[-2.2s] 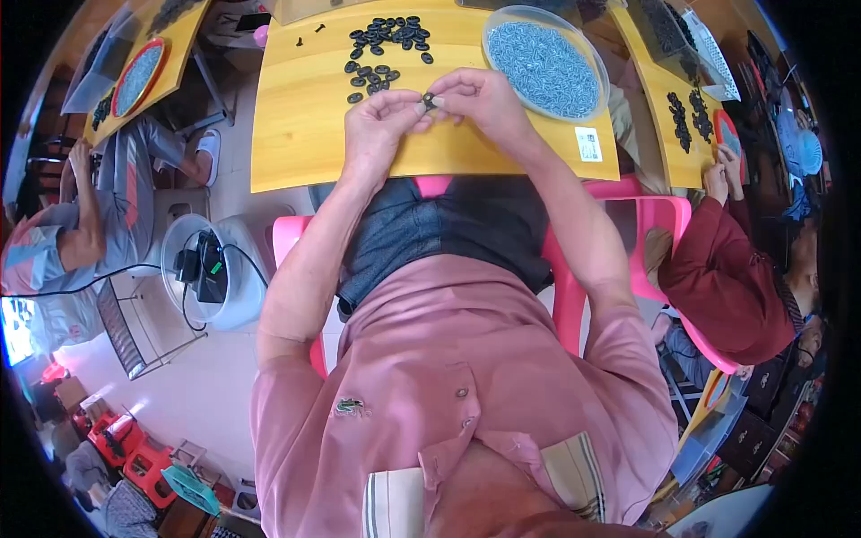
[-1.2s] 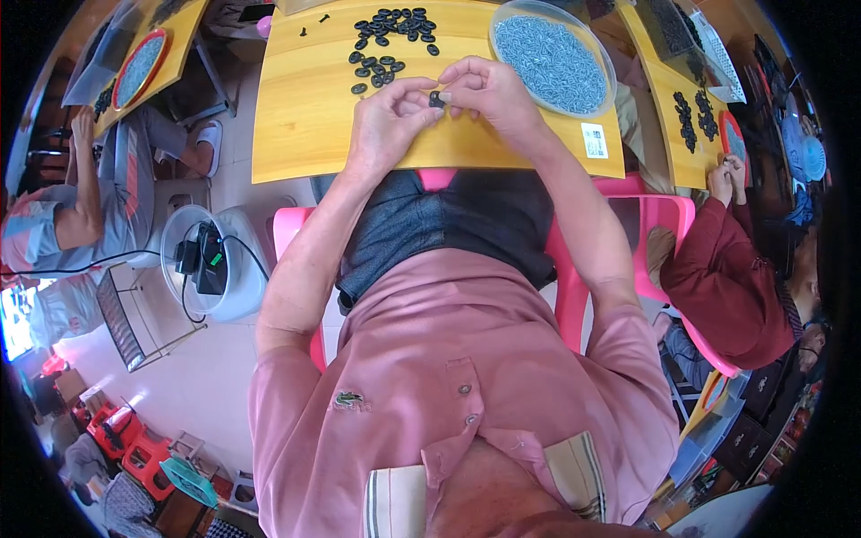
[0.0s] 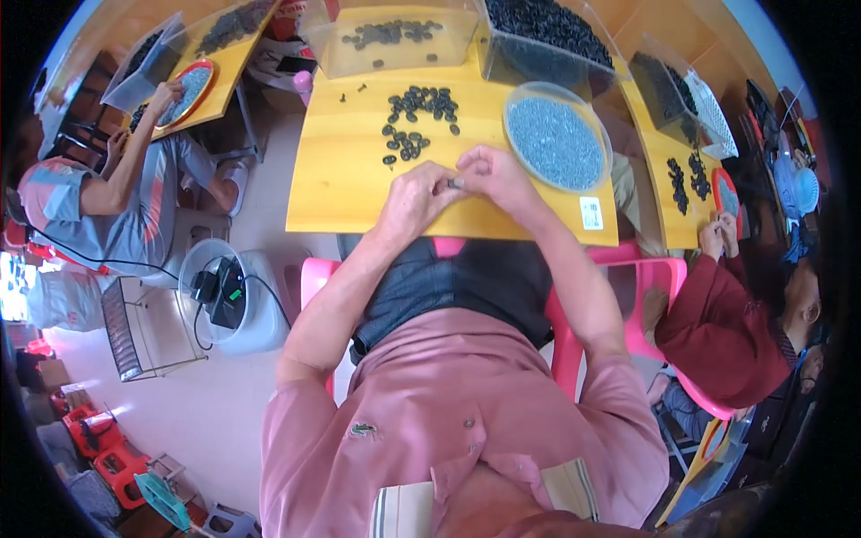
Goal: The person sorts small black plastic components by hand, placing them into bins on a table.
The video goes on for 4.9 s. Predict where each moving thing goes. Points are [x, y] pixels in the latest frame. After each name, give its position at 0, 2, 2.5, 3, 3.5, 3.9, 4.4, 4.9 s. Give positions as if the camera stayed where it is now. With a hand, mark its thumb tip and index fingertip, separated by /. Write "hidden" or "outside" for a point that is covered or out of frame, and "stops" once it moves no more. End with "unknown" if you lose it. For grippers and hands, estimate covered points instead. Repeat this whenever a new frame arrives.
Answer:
small black plastic insert: hidden [445, 174] [455, 188] [443, 181] [447, 189] [441, 181] stops
small metal spring: hidden hidden hidden hidden hidden [530, 157] [447, 171] [444, 175]
left hand: [462, 193]/[453, 180] [439, 180]/[437, 169] [447, 194]/[448, 187] [442, 187]/[444, 176] [443, 193]/[447, 183] [438, 184]/[439, 176] stops
right hand: [460, 182]/[459, 168] [453, 175]/[452, 162] [471, 183]/[465, 179] [557, 165]/[562, 154] [569, 166]/[570, 159] [539, 155]/[534, 149] [457, 171]/[450, 167] [454, 174]/[450, 172]

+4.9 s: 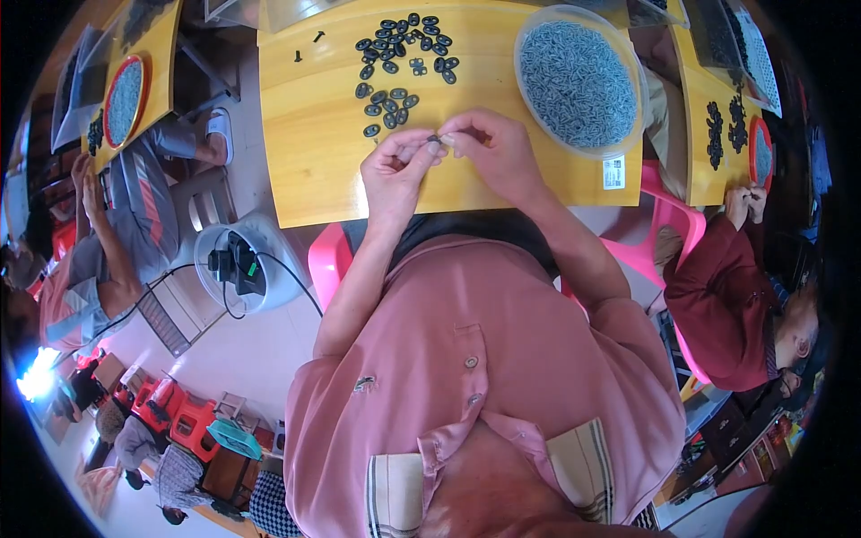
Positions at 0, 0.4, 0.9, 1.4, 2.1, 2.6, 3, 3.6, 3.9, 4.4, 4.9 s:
small black plastic insert: [433, 139] [435, 142] [423, 135] [400, 127] [410, 124] [418, 123] [419, 122] [425, 125] stops
black oval plastic shell: [449, 77] [449, 77] [449, 77] [441, 96] [429, 124] [434, 115] stops
left hand: [432, 145]/[431, 133] [436, 147]/[434, 138] [424, 142]/[421, 131] [401, 134]/[395, 122] [409, 130]/[403, 118] [418, 129]/[415, 116] [419, 128]/[417, 117] [423, 130]/[424, 118] stops
right hand: [452, 137]/[446, 132] [451, 139]/[451, 136] [443, 122]/[446, 119] [425, 101]/[427, 96] [438, 129]/[433, 121] [446, 118]/[431, 108] [449, 121]/[433, 108] [444, 122]/[434, 112] stops

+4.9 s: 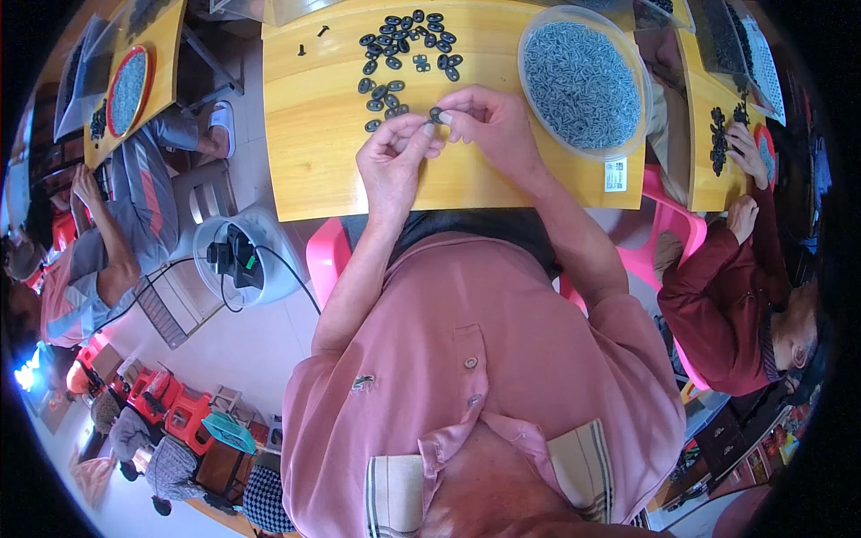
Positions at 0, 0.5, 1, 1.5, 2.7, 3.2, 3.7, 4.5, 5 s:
black oval plastic shell: [436, 114] [436, 115] [435, 116] [432, 121] [436, 130] [436, 130] [438, 138] [433, 128] hidden
left hand: [427, 129]/[425, 118] [424, 127]/[424, 117] [425, 130]/[423, 118] [421, 128]/[419, 118] [441, 138]/[432, 118] [442, 141]/[432, 122] [448, 146]/[437, 127] [442, 139]/[430, 128] [441, 137]/[426, 158]
right hand: [449, 117]/[441, 109] [449, 117]/[441, 109] [447, 117]/[439, 110] [446, 119]/[437, 113] [447, 118]/[439, 115] [446, 124]/[446, 133] [448, 136]/[449, 137] [438, 120]/[444, 122] [423, 51]/[421, 42]

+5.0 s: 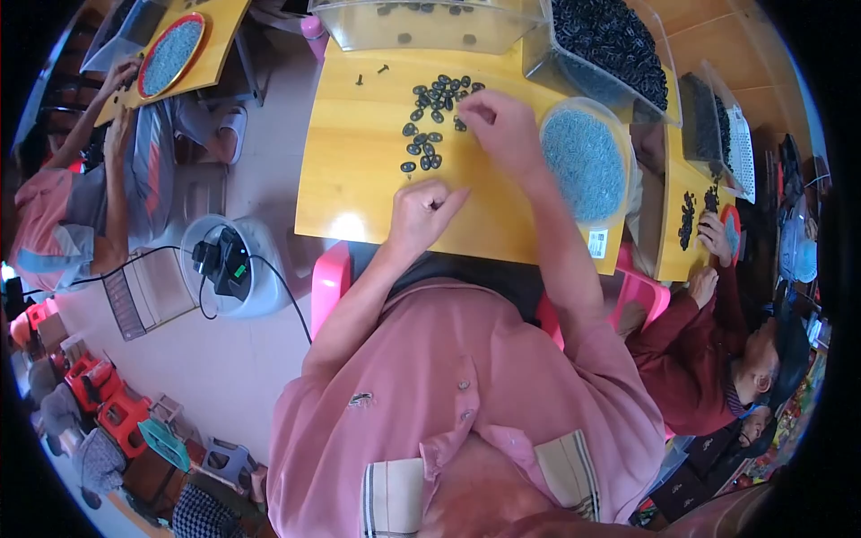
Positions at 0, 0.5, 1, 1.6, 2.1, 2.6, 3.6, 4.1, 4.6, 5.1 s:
small black plastic insert: hidden hidden hidden [459, 116] [460, 122] [449, 186] [460, 200] stops
left hand: [462, 192]/[443, 208] [466, 196]/[441, 210] [465, 196]/[442, 211] [465, 195]/[442, 211] [463, 194]/[445, 208] [442, 192]/[443, 181] [448, 203]/[449, 192] stops
right hand: [467, 115]/[466, 107] [481, 138]/[481, 125] [456, 131]/[457, 123] [471, 123]/[470, 117] [466, 123]/[466, 118] [459, 188]/[454, 183] [478, 205]/[469, 204] [590, 175]/[598, 163] [596, 172]/[597, 166] [590, 172]/[590, 164]

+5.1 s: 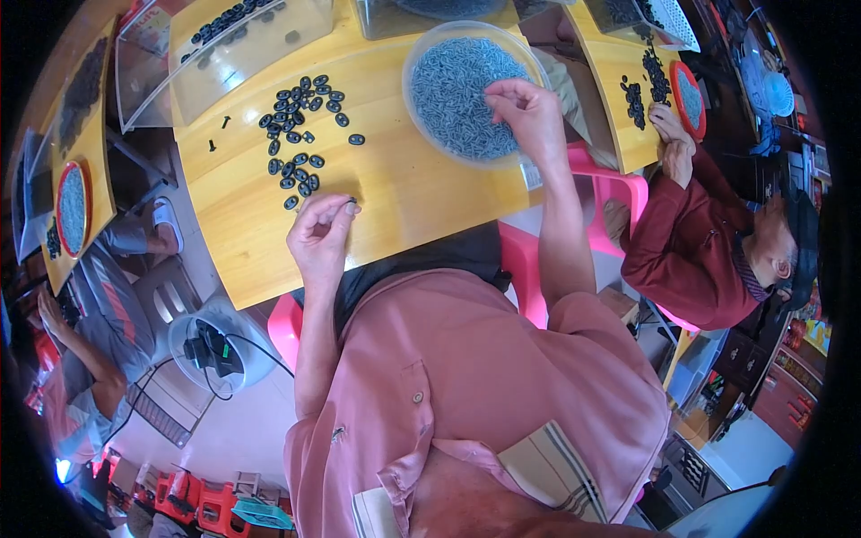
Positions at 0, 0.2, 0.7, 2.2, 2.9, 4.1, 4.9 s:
black oval plastic shell: [357, 140] [357, 140] [357, 140] [357, 140] [357, 140] [350, 188] [352, 176]
small black plastic insert: [352, 200] [351, 200] [352, 201] [341, 195] [346, 196] [338, 189] [339, 186]
small metal spring: [486, 95] [484, 93] [492, 101] [346, 191] [348, 192] hidden hidden
left hand: [349, 208]/[346, 199] [349, 208]/[346, 199] [349, 209]/[346, 199] [339, 201]/[333, 192] [345, 201]/[340, 193] [337, 196]/[327, 187] [334, 192]/[329, 183]
right hand: [490, 99]/[486, 90] [490, 99]/[488, 92] [500, 104]/[501, 95] [355, 188]/[352, 184] [357, 190]/[357, 184] [363, 189]/[359, 181] [366, 178]/[350, 168]

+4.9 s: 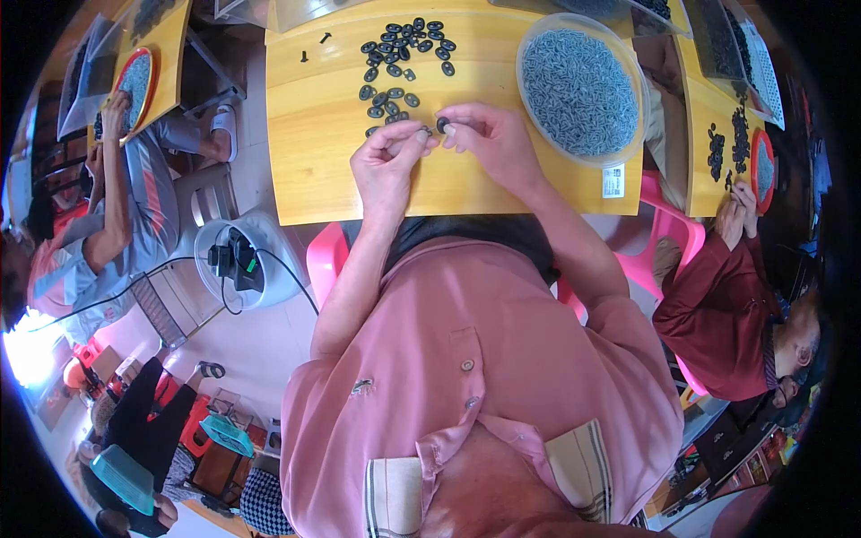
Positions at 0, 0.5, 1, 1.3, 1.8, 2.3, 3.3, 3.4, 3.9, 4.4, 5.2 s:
black oval plastic shell: [443, 125] [440, 125] [438, 127] [439, 127] [438, 128] [437, 130] [445, 146] stops
left hand: [420, 135]/[418, 125] [425, 134]/[424, 126] [427, 133]/[426, 125] [428, 134]/[427, 125] [427, 134]/[426, 125] [430, 134]/[428, 124] [455, 154]/[447, 137] [455, 156]/[448, 140] [452, 159]/[450, 145] [449, 153]/[440, 133] [449, 156]/[444, 142]
right hand: [455, 131]/[442, 118] [455, 132]/[441, 119] [456, 130]/[442, 120] [456, 132]/[442, 121] [456, 133]/[442, 121] [453, 128]/[440, 122] [455, 140]/[454, 137] [456, 141]/[456, 139] [458, 144]/[458, 142] [453, 137]/[450, 134] [454, 147]/[452, 141]

